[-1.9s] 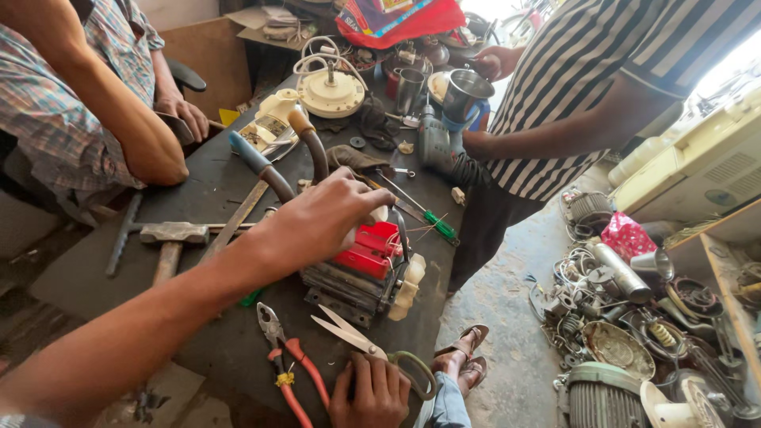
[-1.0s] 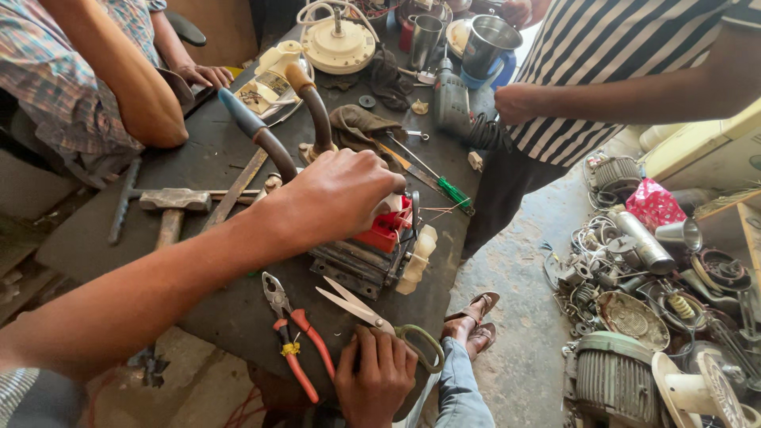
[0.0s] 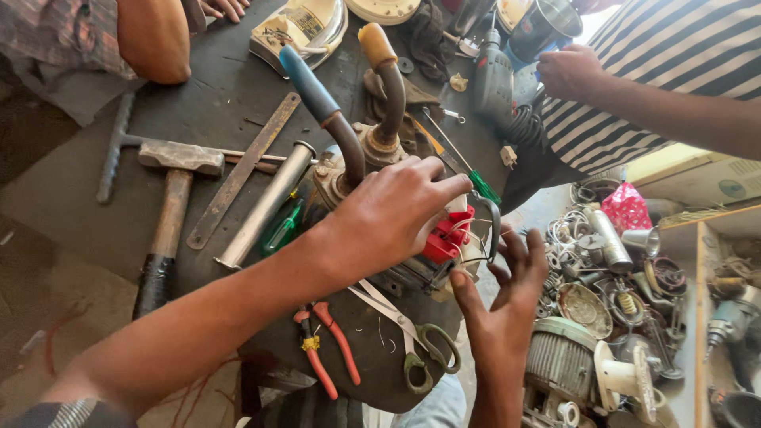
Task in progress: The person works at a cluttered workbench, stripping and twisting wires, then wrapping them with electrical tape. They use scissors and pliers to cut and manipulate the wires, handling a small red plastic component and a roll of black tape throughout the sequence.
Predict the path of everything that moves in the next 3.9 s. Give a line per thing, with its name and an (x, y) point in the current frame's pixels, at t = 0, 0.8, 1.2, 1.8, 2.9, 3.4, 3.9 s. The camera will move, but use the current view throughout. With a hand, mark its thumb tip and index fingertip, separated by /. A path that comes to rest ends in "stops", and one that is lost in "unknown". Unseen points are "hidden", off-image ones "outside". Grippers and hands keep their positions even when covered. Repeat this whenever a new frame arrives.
white cylindrical capacitor: (455, 203) (447, 223) (446, 226) (427, 223) (412, 224) (409, 225) (434, 225)
bunch of thin black and white wires: (473, 252) (474, 267) (476, 268) (461, 260) (465, 250) (464, 249) (459, 252)
left hand: (438, 215)/(465, 179) (409, 225)/(449, 208) (421, 227)/(459, 208) (415, 229)/(448, 207) (436, 228)/(451, 204) (425, 223)/(437, 201) (415, 229)/(418, 212)
right hand: (458, 270)/(534, 229) (448, 259)/(488, 242) (451, 263)/(488, 244) (452, 274)/(497, 248) (463, 258)/(496, 234) (458, 254)/(487, 231) (458, 259)/(486, 237)

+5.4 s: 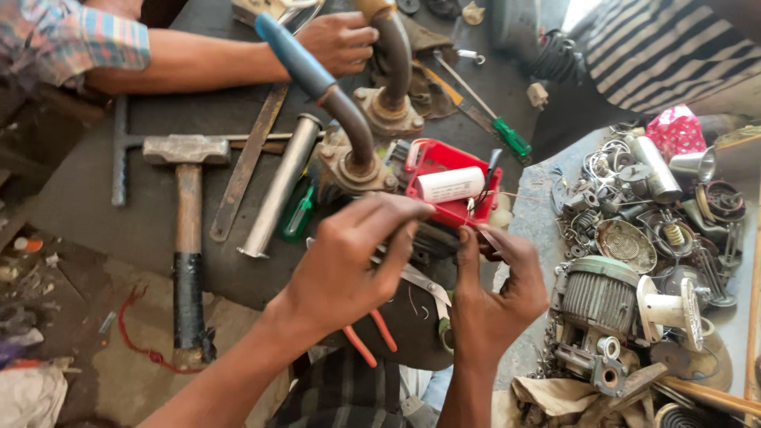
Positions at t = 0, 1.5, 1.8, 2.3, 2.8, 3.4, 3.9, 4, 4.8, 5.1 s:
bunch of thin black and white wires: (473, 214) (519, 251) (531, 250) (526, 252) (519, 250) (514, 261) (505, 253) (509, 259) (510, 256) (519, 246)
left hand: (412, 229)/(426, 206) (488, 239)/(523, 233) (484, 247)/(536, 196) (512, 311)/(510, 256) (502, 295)/(562, 269) (505, 269)/(505, 258) (497, 265)/(500, 254) (497, 267)/(503, 255) (496, 259)/(504, 253) (508, 249)/(519, 241)
right hand: (464, 232)/(481, 228) (510, 259)/(525, 244) (541, 251)/(547, 248) (543, 264)/(538, 262) (533, 264)/(534, 263) (535, 288)/(546, 285) (526, 246)/(531, 251) (550, 239)/(554, 245) (503, 293)/(512, 298) (537, 268)/(548, 275)

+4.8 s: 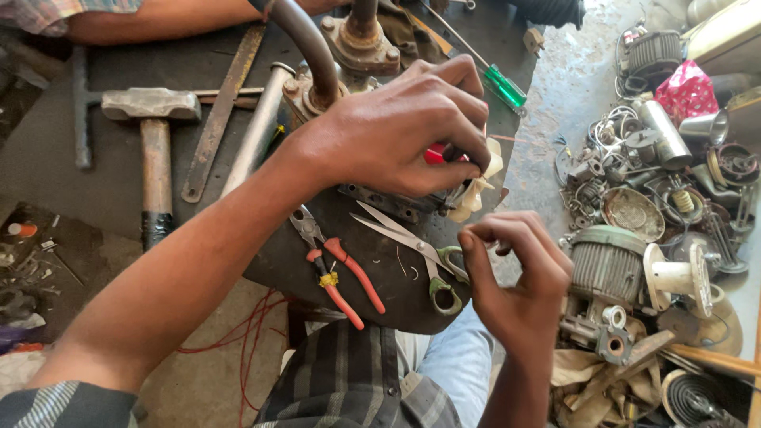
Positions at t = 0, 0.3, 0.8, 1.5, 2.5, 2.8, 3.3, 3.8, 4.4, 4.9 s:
green-handled scissors: (426, 250) (426, 250) (426, 250) (426, 250) (423, 254) (425, 254) (466, 338) (492, 168) (493, 166) (499, 168)
bunch of thin black and white wires: (480, 176) (488, 162) (497, 159) (481, 157) (484, 133) (493, 132) (501, 134) (483, 126) (476, 123) (484, 120)
left hand: (464, 181)/(474, 174) (476, 166)/(489, 157) (478, 162)/(496, 146) (467, 164)/(471, 157) (480, 141)/(482, 119) (485, 142)/(482, 121) (486, 141)/(493, 127) (476, 135)/(501, 115) (475, 136)/(500, 108) (472, 133)/(493, 122)
right hand: (475, 222)/(485, 226) (515, 199)/(527, 206) (501, 166)/(525, 148) (490, 154)/(495, 156) (436, 321)/(452, 271) (442, 310)/(453, 270) (459, 356)/(484, 325) (441, 226)/(507, 213) (444, 219)/(503, 219) (485, 221)/(514, 209)

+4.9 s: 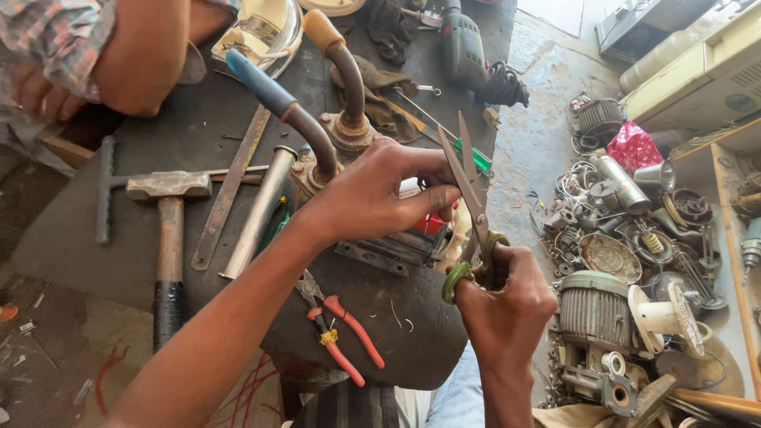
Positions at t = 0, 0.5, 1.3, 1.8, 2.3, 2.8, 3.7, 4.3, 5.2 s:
green-handled scissors: (479, 221) (482, 229) (479, 219) (479, 219) (493, 233) (480, 253) (477, 225) (465, 222) (466, 242)
left hand: (453, 195)/(468, 186) (454, 195)/(465, 185) (457, 198)/(472, 179) (456, 209)/(464, 195) (454, 201)/(458, 187) (460, 185)/(456, 179) (471, 199)/(464, 188) (474, 220)/(435, 202) (463, 200)/(439, 199)
right hand: (472, 266)/(494, 254) (431, 268)/(499, 250) (446, 252)/(497, 253) (458, 255)/(494, 252) (433, 268)/(505, 251) (427, 286)/(491, 270) (447, 254)/(474, 256) (445, 256)/(454, 264) (426, 281)/(466, 277)

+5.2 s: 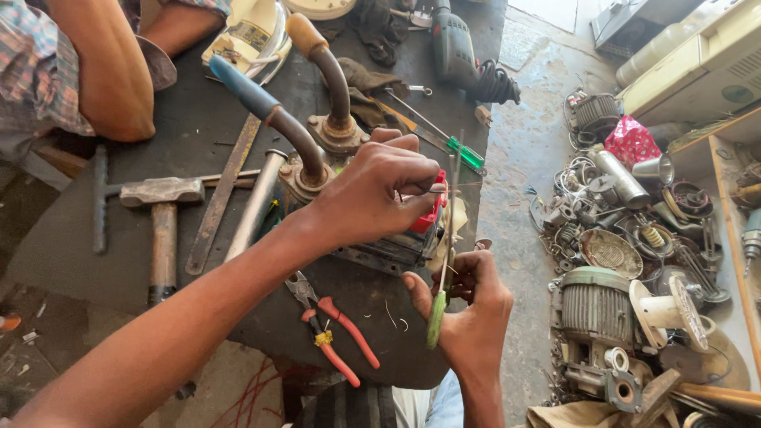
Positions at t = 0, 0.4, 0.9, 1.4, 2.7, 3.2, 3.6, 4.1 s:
green-handled scissors: (449, 238) (485, 324) (402, 305) (399, 299) stops
bunch of thin black and white wires: (438, 190) (444, 178) (438, 178) (446, 207) (457, 207) (457, 207) (456, 216) (451, 209)
left hand: (442, 195)/(418, 196) (438, 179)/(428, 184) (426, 173)/(442, 176) (444, 207)/(444, 195) (448, 214)/(447, 203) (447, 217)/(447, 206) (443, 223)/(450, 211) (438, 212)/(442, 203)
right hand: (411, 278)/(450, 272) (444, 335)/(495, 320) (423, 346)/(433, 295) (439, 230)/(447, 217) (466, 210)/(473, 205) (463, 208)/(471, 204) (471, 208)/(477, 207) (478, 205)/(481, 210)

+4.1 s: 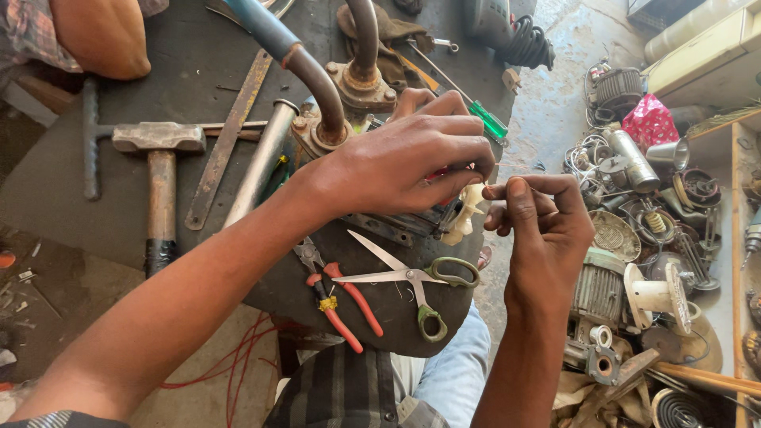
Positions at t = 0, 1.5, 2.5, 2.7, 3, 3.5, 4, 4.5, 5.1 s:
left hand: (472, 187)/(478, 177) (469, 194)/(467, 180) (464, 196)/(463, 186) (465, 197)/(462, 186) (464, 195)/(463, 179) (460, 196)/(460, 182) (462, 194)/(466, 179) (453, 198)/(458, 185) (453, 198)/(457, 188)
right hand: (516, 182)/(517, 187) (507, 170)/(524, 171) (500, 213)/(514, 205) (486, 201)/(487, 191) (476, 191)/(487, 179) (477, 188)/(483, 182) (487, 189)/(478, 193) (478, 199)/(486, 186) (486, 200)/(498, 198)

